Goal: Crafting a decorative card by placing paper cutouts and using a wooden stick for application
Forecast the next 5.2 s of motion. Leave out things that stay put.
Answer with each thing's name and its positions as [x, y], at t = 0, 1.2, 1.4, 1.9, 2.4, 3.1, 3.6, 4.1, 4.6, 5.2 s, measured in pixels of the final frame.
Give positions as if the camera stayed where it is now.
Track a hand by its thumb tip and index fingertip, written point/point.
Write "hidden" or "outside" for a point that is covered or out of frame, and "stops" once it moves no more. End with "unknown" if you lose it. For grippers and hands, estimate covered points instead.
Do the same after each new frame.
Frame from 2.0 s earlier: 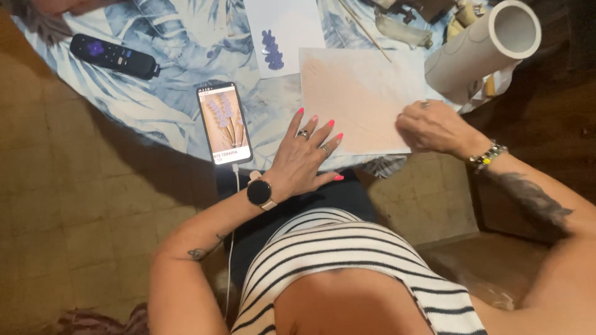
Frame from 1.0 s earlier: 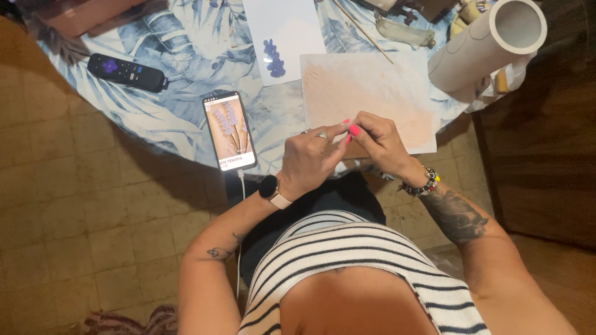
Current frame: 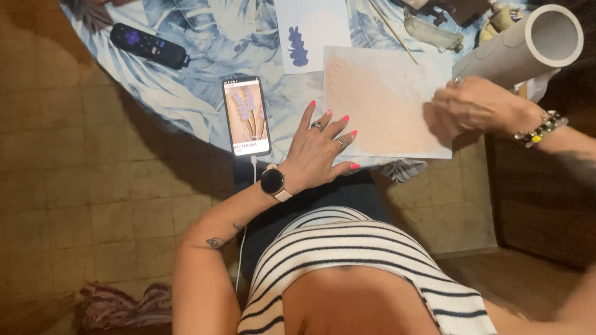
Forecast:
small purple paper petal: hidden [336, 124] [335, 125] [331, 129] [328, 132] [320, 124] [328, 123] [323, 123] [324, 125] [305, 121]
left hand: [355, 165]/[353, 135] [336, 131]/[342, 106] [342, 145]/[346, 123] [347, 169]/[348, 142] [322, 142]/[329, 119] [314, 132]/[316, 111] [249, 133]/[240, 112] [253, 127]/[237, 105] [252, 125]/[235, 102] [298, 135]/[302, 111]
right hand: [455, 107]/[457, 105] [339, 119]/[338, 132] [344, 121]/[349, 122] [416, 108]/[418, 109] [332, 129]/[333, 142] [324, 119]/[328, 137] [331, 118]/[335, 136] [327, 117]/[331, 135] [327, 119]/[331, 136] [308, 117]/[312, 131]

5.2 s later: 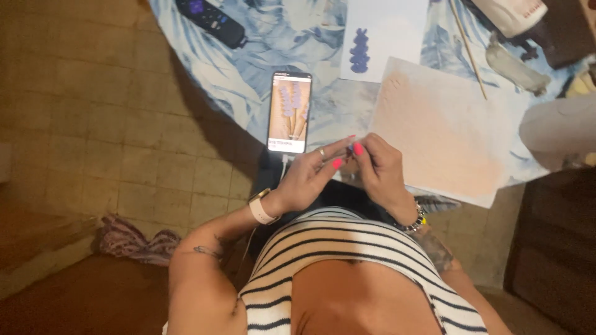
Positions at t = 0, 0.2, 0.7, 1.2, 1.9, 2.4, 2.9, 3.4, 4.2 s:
small purple paper petal: [351, 146] [352, 147] [353, 150] [355, 149] [367, 168] [377, 183] [378, 173] hidden hidden
left hand: [339, 159]/[351, 135] [341, 165]/[354, 140] [336, 163]/[353, 146] [339, 168]/[356, 142] [367, 192]/[381, 164] [373, 194]/[384, 177] [350, 189]/[369, 175] [358, 212]/[379, 182] [355, 215]/[379, 184]
right hand: [355, 144]/[355, 158] [358, 145]/[359, 156] [362, 150]/[368, 150] [372, 151]/[381, 154] [377, 163]/[372, 180] [382, 176]/[371, 190] [382, 170]/[375, 177] [383, 165]/[391, 167] [411, 188]/[417, 186]

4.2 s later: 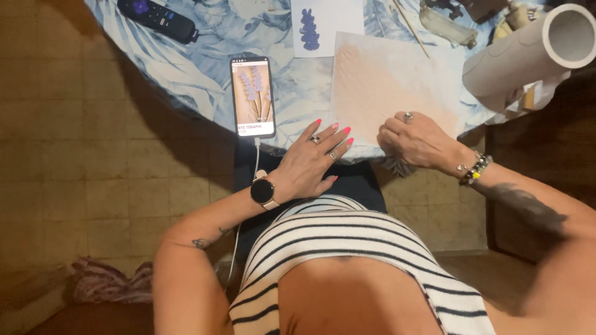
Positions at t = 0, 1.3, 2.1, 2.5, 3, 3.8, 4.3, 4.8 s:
small purple paper petal: hidden [341, 124] [343, 130] [341, 130] [340, 130] [339, 131] [340, 120] [322, 72]
left hand: [335, 179]/[352, 143] [342, 134]/[349, 116] [344, 133]/[347, 119] [340, 138]/[345, 126] [340, 139]/[343, 126] [342, 133]/[339, 123] [340, 114]/[336, 108] [308, 53]/[305, 51]
right hand: [382, 143]/[387, 141] [350, 119]/[347, 136] [353, 125]/[346, 149] [347, 129]/[346, 137] [344, 131]/[342, 141] [344, 127]/[342, 138] [348, 107]/[343, 113] [344, 89]/[345, 82]

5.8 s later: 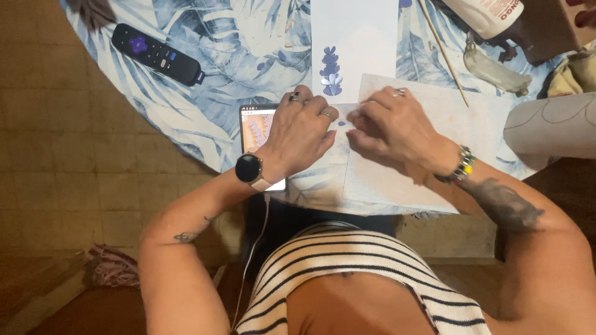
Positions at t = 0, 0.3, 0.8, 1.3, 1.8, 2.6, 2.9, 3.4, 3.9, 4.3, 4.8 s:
thin wooden stick: [442, 50] [442, 50] [442, 50] [442, 50] [442, 50] [442, 50] [442, 50] [442, 50] [442, 50] [432, 39] [456, 59]
small purple paper petal: [342, 123] [342, 122] [322, 67] [324, 49] stops
left hand: [333, 130]/[332, 119] [341, 127]/[339, 118] [318, 62]/[313, 60] [325, 45]/[318, 42] [321, 42]/[318, 42] [323, 44]/[318, 42] [325, 44]/[319, 41] [325, 45]/[318, 40] [324, 48]/[317, 40] [317, 49]/[315, 38] [312, 65]/[308, 53]
right hand: [351, 132]/[358, 120] [388, 172]/[395, 159] [375, 202]/[396, 189] [378, 195]/[400, 185] [379, 194]/[398, 184] [379, 192]/[396, 183] [379, 192]/[396, 183] [378, 191]/[396, 183] [385, 196]/[400, 182] [451, 82]/[471, 73] [457, 109]/[466, 110]

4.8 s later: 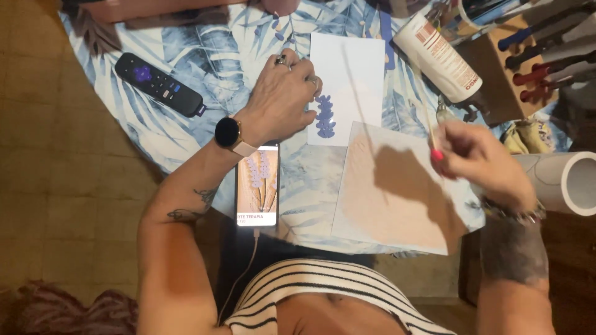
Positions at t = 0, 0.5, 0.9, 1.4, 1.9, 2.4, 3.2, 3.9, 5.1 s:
thin wooden stick: [428, 116] [403, 58] [391, 51] [402, 50] [408, 52] [410, 51] [409, 54] [409, 53] [402, 55]
right hand: [439, 162]/[447, 164] [381, 76]/[386, 74] [359, 73]/[351, 78] [360, 71]/[350, 78] [355, 78]/[345, 82] stops

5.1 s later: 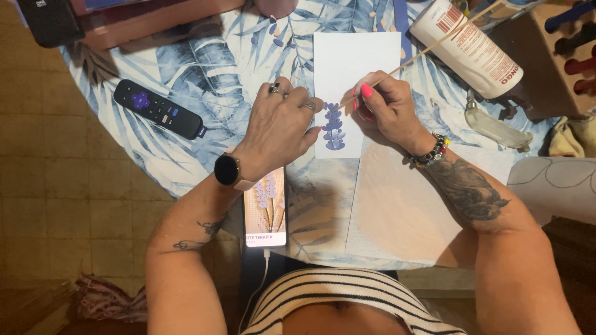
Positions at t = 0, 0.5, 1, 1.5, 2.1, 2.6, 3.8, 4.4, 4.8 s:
thin wooden stick: [418, 56] [420, 56] [422, 54] [422, 57] [428, 55] [428, 55] [393, 208] [413, 274] [402, 262]
left hand: [316, 127]/[316, 111] [318, 113]/[313, 118] [317, 115]/[318, 117] [318, 117]/[319, 114] [317, 114]/[318, 108] [318, 114]/[317, 109] [414, 292]/[409, 293] outside outside
right hand: [365, 86]/[355, 94] [364, 87]/[353, 94] [362, 88]/[352, 96] [362, 87]/[352, 93] [357, 88]/[346, 95] [360, 88]/[349, 94] [405, 244]/[381, 233] [426, 311]/[404, 301] [418, 300]/[393, 295]

